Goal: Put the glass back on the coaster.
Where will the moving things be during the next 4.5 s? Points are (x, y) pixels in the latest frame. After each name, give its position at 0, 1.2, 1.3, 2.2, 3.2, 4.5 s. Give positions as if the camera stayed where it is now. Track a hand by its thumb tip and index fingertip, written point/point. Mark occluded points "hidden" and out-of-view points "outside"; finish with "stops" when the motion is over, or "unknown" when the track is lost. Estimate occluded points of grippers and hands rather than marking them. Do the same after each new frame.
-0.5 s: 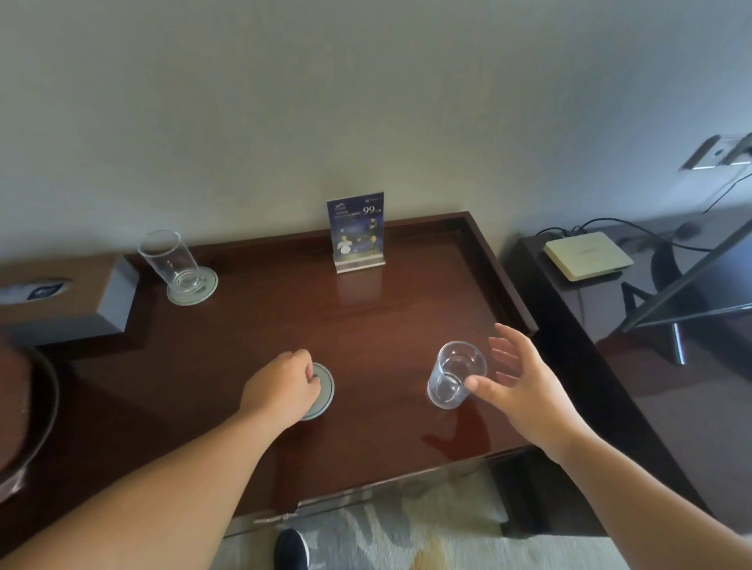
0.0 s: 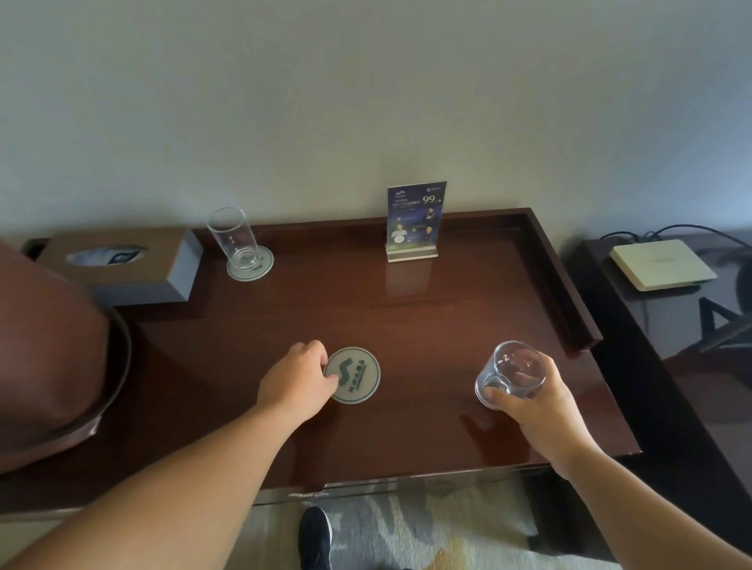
clear drinking glass: (510, 375) (438, 329) (426, 320) (363, 230) (372, 230) (313, 227)
round white logo coaster: (351, 375) (346, 359) (336, 350) (301, 247) (322, 256) (311, 249)
left hand: (335, 369)/(324, 361) (322, 356)/(321, 344) (315, 343)/(320, 335) (284, 239)/(292, 232) (302, 251)/(307, 245) (276, 250)/(283, 247)
right hand: (481, 394)/(510, 353) (414, 350)/(436, 310) (403, 341)/(424, 302) (343, 251)/(366, 218) (355, 249)/(371, 221) (298, 238)/(317, 217)

